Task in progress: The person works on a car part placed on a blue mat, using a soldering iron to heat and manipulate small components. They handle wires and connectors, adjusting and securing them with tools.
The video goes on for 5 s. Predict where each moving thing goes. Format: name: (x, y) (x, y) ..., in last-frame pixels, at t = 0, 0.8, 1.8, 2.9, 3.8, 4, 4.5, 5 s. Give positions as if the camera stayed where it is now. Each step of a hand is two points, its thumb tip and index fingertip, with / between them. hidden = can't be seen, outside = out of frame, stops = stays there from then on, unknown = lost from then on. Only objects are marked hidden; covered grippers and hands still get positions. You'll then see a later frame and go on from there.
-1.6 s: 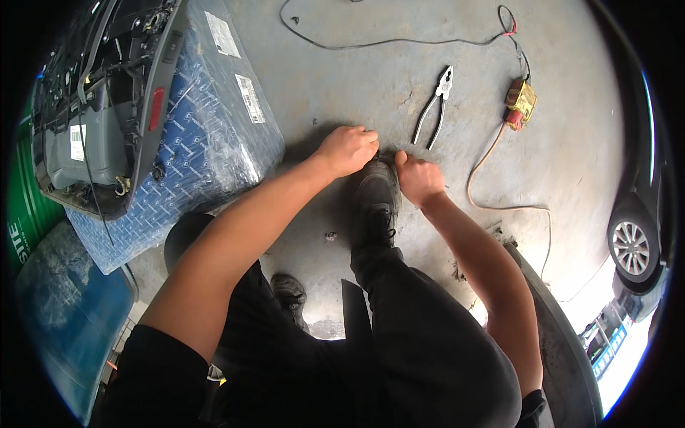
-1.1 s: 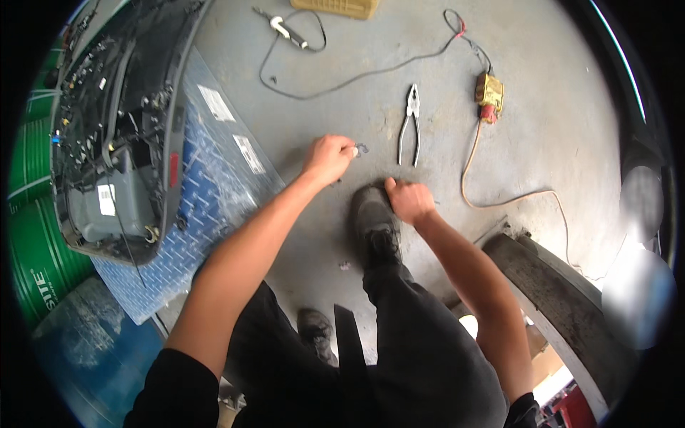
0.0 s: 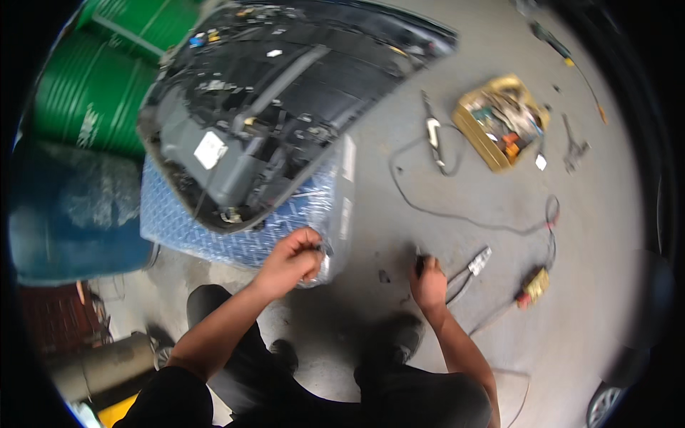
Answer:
small gray plastic clip: (320, 248) (182, 299) (204, 234) (253, 210) stops
metal snips with dark handles: (420, 262) hidden hidden (407, 278) stops
left hand: (319, 255)/(319, 249) (185, 308)/(182, 305) (198, 239)/(203, 238) (246, 210)/(250, 210) (233, 207)/(240, 205) (231, 211)/(239, 203) (242, 216)/(248, 208) (244, 216)/(249, 208)
right hand: (414, 271)/(426, 261) (344, 205)/(343, 208) (211, 245)/(214, 250) (267, 204)/(266, 199) (256, 212)/(254, 200) stops

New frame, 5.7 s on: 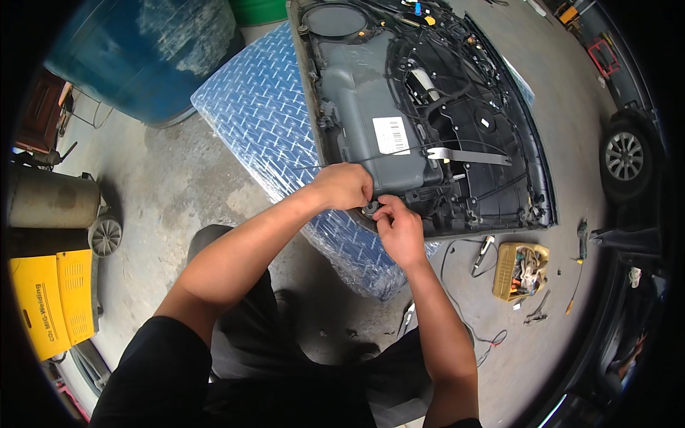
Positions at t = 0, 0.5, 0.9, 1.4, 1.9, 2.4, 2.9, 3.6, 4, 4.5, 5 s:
small gray plastic clip: (371, 207) (370, 207) (374, 209) (404, 220) (409, 218) (413, 219) (414, 224) (414, 223) (414, 219) (412, 216) (407, 216)
left hand: (360, 202)/(362, 198) (357, 203)/(362, 198) (362, 207)/(364, 199) (395, 220)/(393, 217) (401, 219)/(399, 216) (405, 218)/(405, 216) (408, 217)/(409, 214) (393, 165)/(389, 153) (407, 225)/(410, 213) (403, 217)/(402, 210) (403, 214)/(401, 214)
right hand: (383, 215)/(381, 201) (368, 216)/(378, 201) (370, 235)/(380, 228) (409, 243)/(417, 235) (418, 232)/(423, 227) (449, 220)/(448, 209) (419, 234)/(420, 220) (417, 233)/(420, 219) (415, 231)/(420, 219) (415, 227)/(420, 214) (513, 246)/(513, 248)

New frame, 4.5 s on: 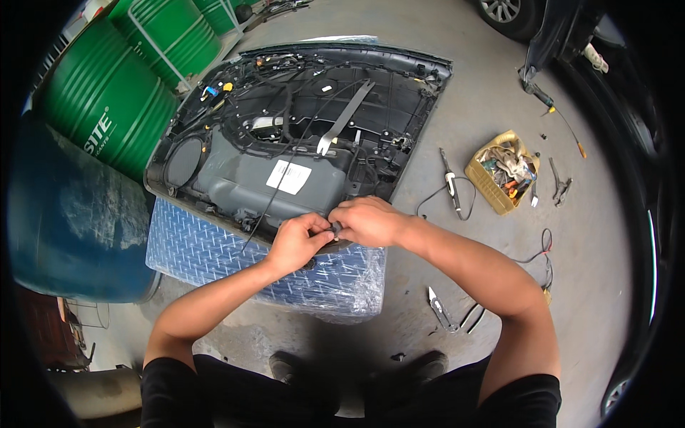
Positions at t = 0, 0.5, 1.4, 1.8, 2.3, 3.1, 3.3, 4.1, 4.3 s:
black and white soldering iron: (451, 184) (451, 184) (469, 169) (468, 100) (371, 143) (408, 193) (408, 197) (405, 211) (401, 219)
right hand: (343, 234)/(339, 220) (468, 162)/(472, 163) (470, 182)/(474, 179) (483, 122)/(482, 97) (443, 151)/(400, 134) (438, 206)/(439, 174) (436, 203)/(448, 184) (416, 231)/(415, 211) (414, 237)/(412, 218)

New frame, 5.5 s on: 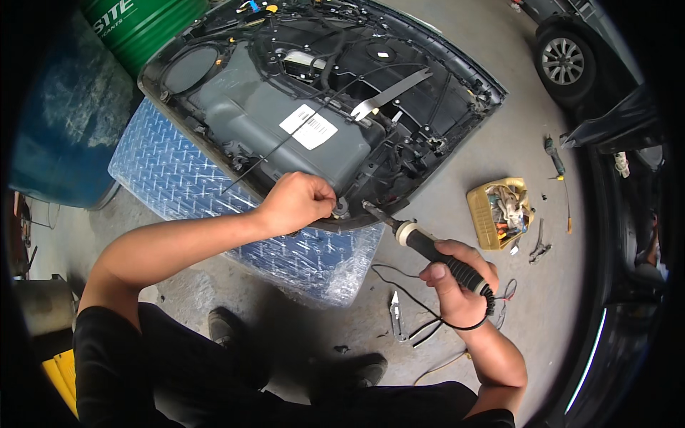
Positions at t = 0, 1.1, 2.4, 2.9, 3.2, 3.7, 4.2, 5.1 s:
black and white soldering iron: (424, 245) (417, 240) (430, 227) stops
left hand: (331, 206)/(331, 203) (328, 204)/(329, 205) (333, 204)/(331, 206) (332, 204)/(330, 205) (331, 204)/(329, 206) (329, 202)/(328, 205) (328, 202)/(327, 205) (336, 217)/(343, 195)
right hand: (429, 268)/(437, 247) (426, 260)/(429, 241) (457, 232)/(448, 219) (452, 232)/(443, 219) (451, 233)/(443, 221) (448, 235)/(442, 222) (444, 239)/(439, 226) (433, 252)/(439, 233)

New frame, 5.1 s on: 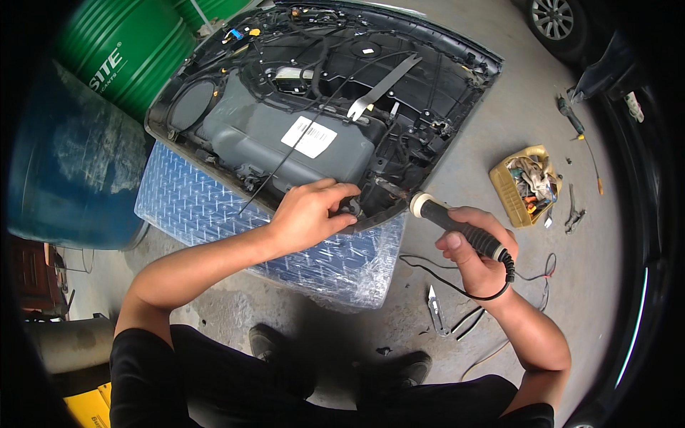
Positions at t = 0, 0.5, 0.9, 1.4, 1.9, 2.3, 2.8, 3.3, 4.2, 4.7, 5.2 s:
right hand: (447, 238)/(451, 217) (444, 241)/(447, 220) (448, 241)/(447, 221) (455, 228)/(450, 211) (455, 227)/(449, 211) (452, 227)/(446, 211) (465, 211)/(455, 202) (463, 213)/(452, 204) (460, 216)/(449, 205) (460, 214)/(449, 206) (465, 211)/(454, 201)

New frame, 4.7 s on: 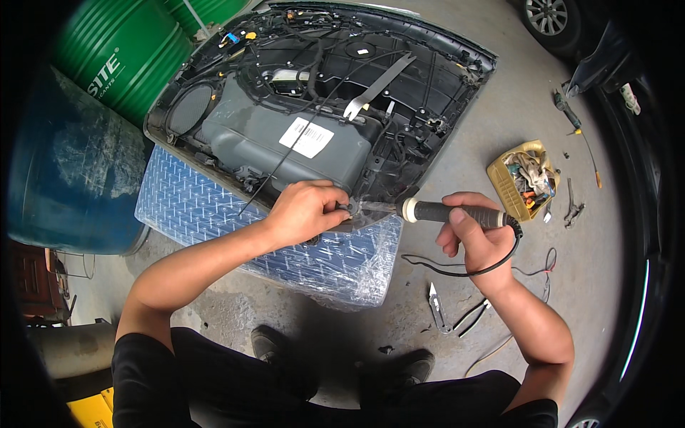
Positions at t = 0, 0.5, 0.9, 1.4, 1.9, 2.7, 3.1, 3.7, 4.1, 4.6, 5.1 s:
black and white soldering iron: (430, 212) (437, 205) (434, 210) (432, 208) (432, 207) (432, 207) (433, 205) (431, 208) (442, 198) (436, 202) (432, 207)
right hand: (458, 209)/(446, 201) (462, 206)/(451, 196) (459, 209)/(448, 200) (454, 212)/(445, 201) (455, 210)/(444, 199) (458, 212)/(447, 200) (460, 210)/(449, 197) (459, 210)/(447, 200) (473, 194)/(457, 188) (466, 199)/(452, 192) (456, 212)/(445, 202)

